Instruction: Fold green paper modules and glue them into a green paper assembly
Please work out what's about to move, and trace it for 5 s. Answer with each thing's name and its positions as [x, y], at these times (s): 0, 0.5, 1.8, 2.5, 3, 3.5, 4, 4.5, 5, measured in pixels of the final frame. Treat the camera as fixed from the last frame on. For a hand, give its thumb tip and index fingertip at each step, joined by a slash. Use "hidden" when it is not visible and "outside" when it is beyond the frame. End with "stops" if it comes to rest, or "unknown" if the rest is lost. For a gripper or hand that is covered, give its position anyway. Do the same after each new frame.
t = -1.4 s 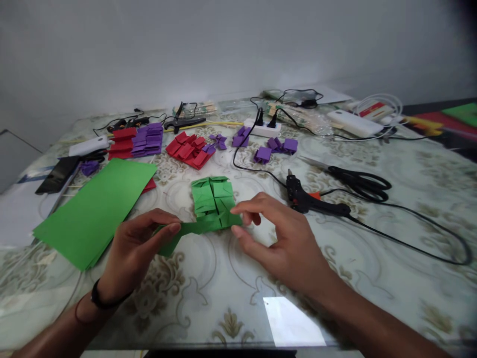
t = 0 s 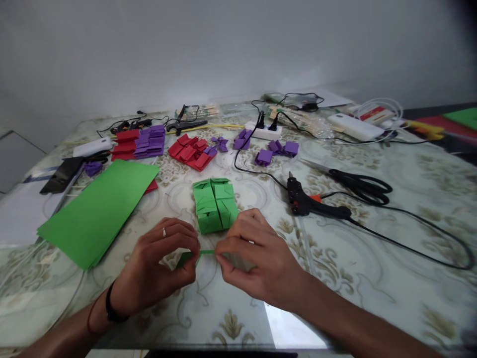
small folded green paper: [206, 254] [200, 245] [218, 228] [208, 225] [213, 238] [210, 248] [207, 242] [205, 245] [205, 241]
left hand: [193, 250]/[201, 257] [184, 242]/[189, 248] [194, 239]/[198, 221] [186, 228]/[199, 228] [199, 245]/[209, 238] [201, 243]/[200, 249] [193, 249]/[204, 241] [197, 257]/[202, 251] [198, 252]/[197, 254]
right hand: [221, 246]/[219, 260] [232, 235]/[227, 246] [228, 228]/[227, 195] [220, 234]/[212, 225] [217, 230]/[221, 229] [220, 235]/[213, 235] [219, 249]/[215, 243] [219, 253]/[218, 251] [213, 254]/[210, 255]

